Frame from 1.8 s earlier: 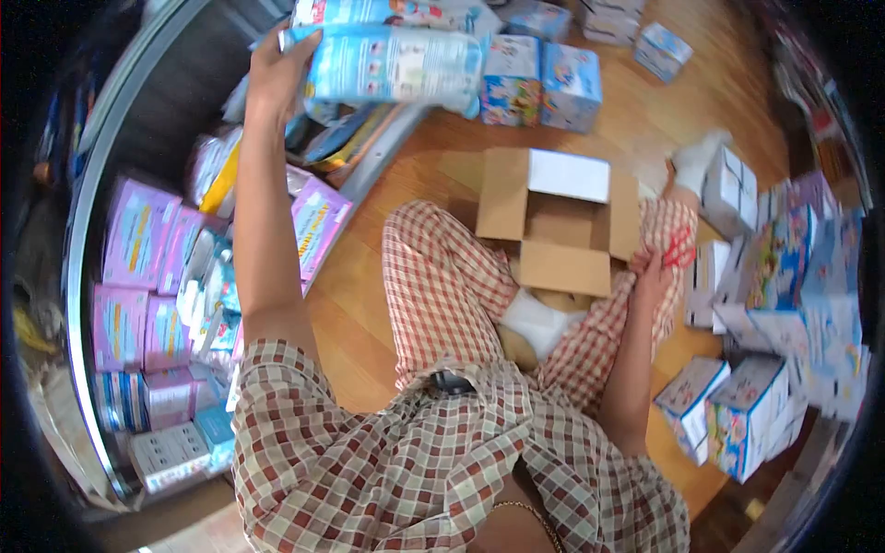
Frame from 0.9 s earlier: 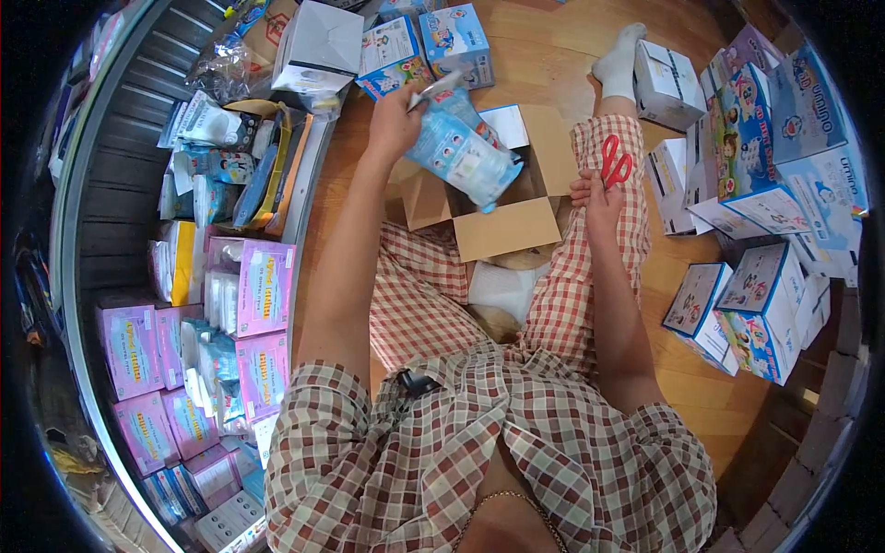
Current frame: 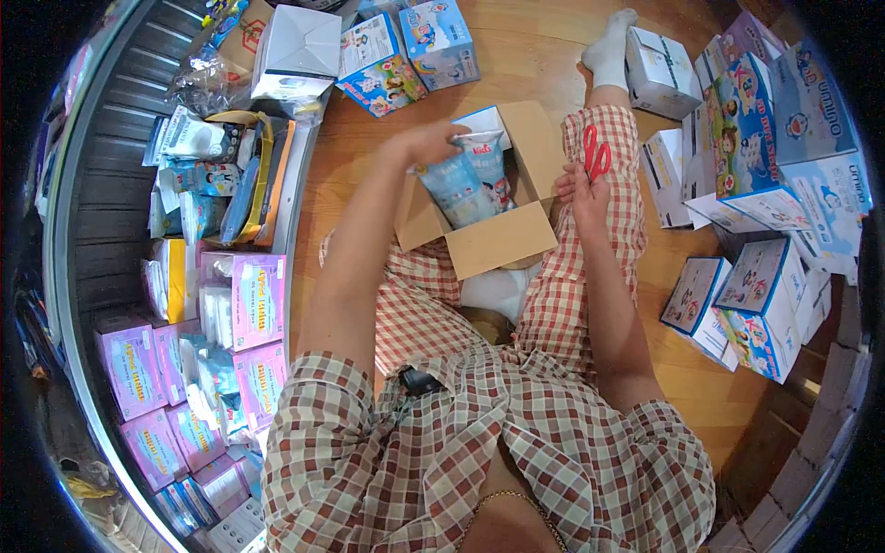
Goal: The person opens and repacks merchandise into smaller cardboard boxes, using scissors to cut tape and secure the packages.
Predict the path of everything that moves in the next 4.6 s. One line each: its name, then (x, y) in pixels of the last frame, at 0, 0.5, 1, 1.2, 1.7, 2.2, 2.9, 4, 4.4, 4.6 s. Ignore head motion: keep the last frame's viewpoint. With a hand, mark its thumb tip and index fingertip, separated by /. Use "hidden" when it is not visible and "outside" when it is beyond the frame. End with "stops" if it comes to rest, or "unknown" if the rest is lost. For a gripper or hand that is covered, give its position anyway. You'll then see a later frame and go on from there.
blue children's mask packs: (467, 181) (498, 190) (485, 203) (475, 201) (466, 176) (459, 175) (403, 217) stops
blue and white Thank you box: (487, 200) (478, 188) (469, 188) (466, 187) (472, 182) (478, 186) (468, 191) (466, 188) stops
red-handled scissors: (593, 163) (573, 130) (479, 143) (497, 117) (489, 98) (596, 102) (609, 129) (500, 160) (505, 167) (513, 198)
left hand: (460, 146)/(472, 131) (477, 195)/(493, 176) (479, 204)/(493, 183) (479, 189)/(489, 174) (468, 149)/(473, 126) (486, 185)/(495, 152) (418, 173)/(406, 148) (395, 200)/(391, 185) (464, 223)/(448, 183) (461, 227)/(440, 179)
right hand: (579, 164)/(565, 169) (556, 137)/(543, 147) (481, 162)/(490, 174) (488, 132)/(489, 139) (486, 110)/(477, 97) (576, 112)/(560, 120) (588, 136)/(571, 143) (496, 176)/(496, 174) (502, 180)/(498, 178) (518, 202)/(508, 195)

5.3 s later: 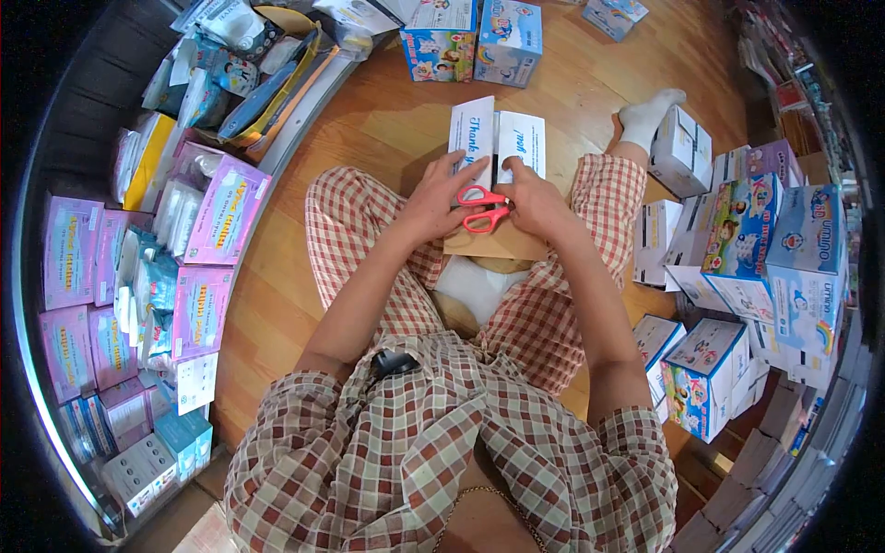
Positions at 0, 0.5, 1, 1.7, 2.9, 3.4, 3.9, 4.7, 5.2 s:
blue and white Thank you box: (495, 169) (503, 174) (504, 174) (500, 164) (505, 180) (517, 204) (505, 211) (504, 205) (503, 200)
red-handled scissors: (495, 209) (557, 194) (608, 191) (529, 195) (554, 158) (558, 152) (556, 154) (538, 145) (563, 158)
left hand: (475, 208)/(484, 160) (489, 211)/(494, 172) (460, 263)/(486, 201) (480, 181)/(470, 151) (464, 184)/(444, 158) (505, 188)/(503, 162) (528, 192)/(545, 150) (473, 239)/(467, 192) (464, 265)/(465, 241)
right hand: (510, 206)/(498, 195) (567, 203)/(561, 182) (589, 197)/(589, 183) (531, 207)/(535, 181) (541, 186)/(562, 159) (547, 174)/(563, 159) (552, 171)/(560, 168) (534, 163)/(541, 156) (541, 172)/(546, 173)

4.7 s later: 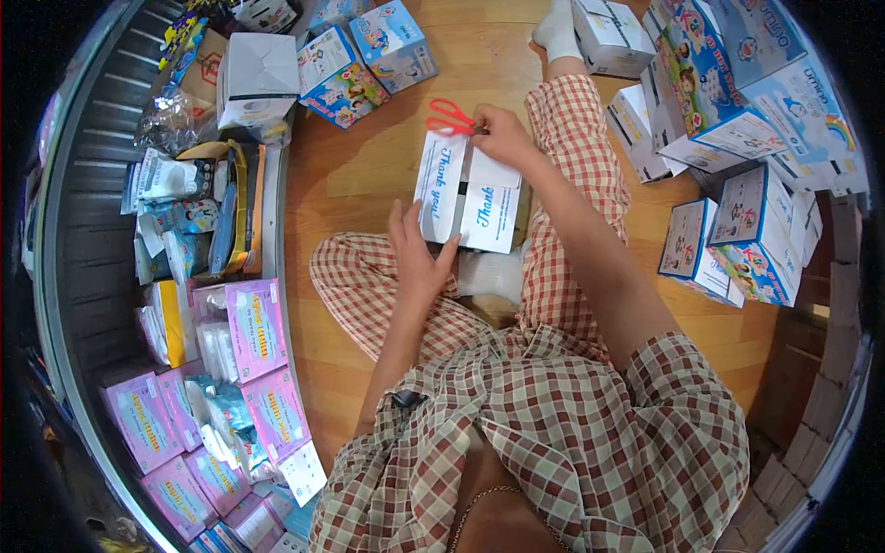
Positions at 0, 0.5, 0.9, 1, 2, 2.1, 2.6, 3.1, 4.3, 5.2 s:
red-handled scissors: (460, 122) (486, 118) (428, 155) (422, 154) (580, 165) stops
left hand: (455, 239)/(423, 202) (462, 265)/(449, 244) (461, 212)/(444, 191) (460, 204)/(444, 188) (467, 206)/(451, 185) (468, 208)/(453, 176) (473, 207)/(450, 175) (482, 202)/(471, 183) (453, 196)/(449, 190) (437, 206)/(440, 194)
right hand: (473, 137)/(476, 126) (479, 142)/(487, 139) (424, 188)/(434, 180) (422, 187)/(432, 178) (467, 163)/(466, 135) (419, 190)/(403, 178) (408, 187)/(403, 191) (433, 153)/(419, 158) (443, 153)/(423, 159) (472, 170)/(438, 168)

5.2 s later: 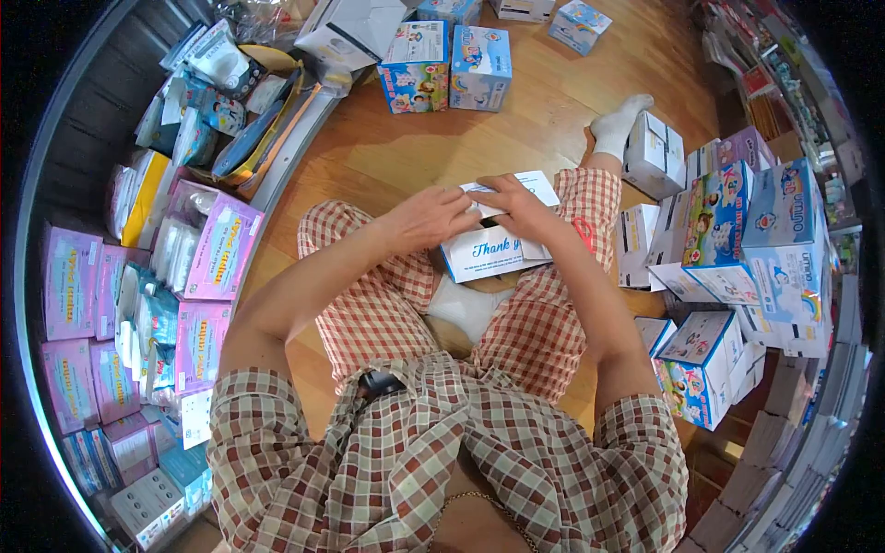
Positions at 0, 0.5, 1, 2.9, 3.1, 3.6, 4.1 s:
blue and white Thank you box: (498, 228) (488, 226) (482, 225) (680, 365) (746, 455) (735, 380) (733, 359)
left hand: (459, 226)/(468, 217) (428, 192)/(422, 185) (460, 193)/(441, 188) (557, 390)/(596, 324) (650, 472)/(736, 424) (534, 491)/(565, 494) (557, 496)/(582, 490)
right hand: (498, 211)/(472, 194) (514, 187)/(529, 163) (500, 203)/(523, 173) (658, 435)/(698, 415) (716, 475)/(729, 480) (749, 472)/(750, 476) (763, 364)/(778, 368)

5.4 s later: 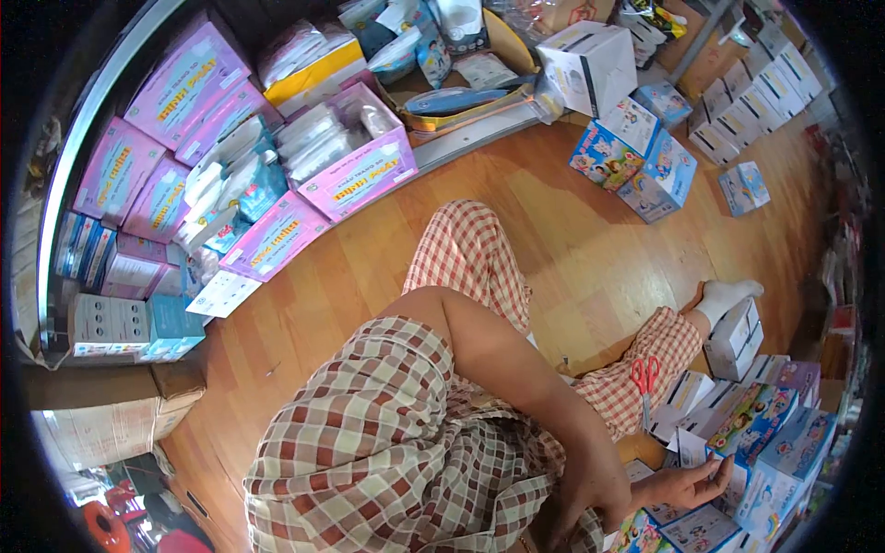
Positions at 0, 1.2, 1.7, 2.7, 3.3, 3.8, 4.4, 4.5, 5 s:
white box with black tape stripe: (588, 68) (588, 68) (604, 63) (633, 307) (634, 275) (634, 275) (634, 275) (634, 275) (619, 271)
white and gray HABCO mask pack: hidden (459, 7) (459, 7) (459, 7) (469, 14) (556, 41) (665, 255) (660, 257) (553, 211)
left hand: (554, 529)/(579, 522) (504, 399)/(555, 408) (599, 87)/(568, 28) (548, 84)/(533, 56) (460, 14)/outside (530, 1)/outside (677, 244)/(669, 240) (672, 227)/(661, 236) (544, 169)/(555, 186)
right hand: (719, 465)/(730, 458) (711, 362)/(720, 351) (689, 391)/(695, 384) (683, 387)/(686, 383) (675, 358)/(676, 357) (682, 267)/(704, 248) (642, 287)/(661, 256) (630, 300)/(657, 264) (632, 293)/(659, 290)

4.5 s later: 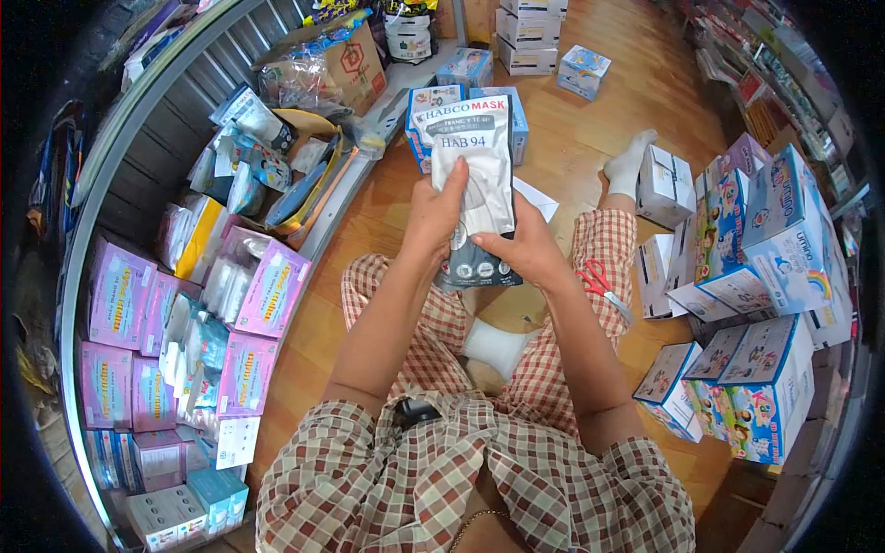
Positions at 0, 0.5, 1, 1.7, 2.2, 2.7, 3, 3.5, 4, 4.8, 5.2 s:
red-handled scissors: (603, 288) (603, 288) (603, 288) (603, 288) (603, 288) (619, 260) (627, 268) (547, 255) (535, 277) (550, 243) (553, 238)
white box with black tape stripe: (536, 202) (505, 221) (518, 228) (499, 261) (502, 264) (503, 265) (504, 264) (499, 255) (499, 255) (499, 255) (497, 262)
white and gray HABCO mask pack: (473, 187) (413, 220) (416, 238) stops
left hand: (462, 160)/(474, 171) (383, 196)/(405, 201) (402, 220)/(377, 221) (461, 240)/(466, 232) (483, 270)/(468, 247) (483, 272)/(469, 251) (483, 270)/(469, 251) (534, 258)/(537, 254) (521, 267)/(531, 271) (461, 269)/(460, 267) (463, 273)/(456, 266)
right hand: (476, 235)/(483, 193) (520, 229)/(541, 208) (532, 237)/(532, 237) (553, 265)/(549, 256) (548, 264)/(562, 249) (619, 247)/(636, 245) (619, 264)/(637, 260) (552, 275)/(560, 253) (541, 285)/(543, 265) (543, 229)/(537, 229) (553, 224)/(536, 225)

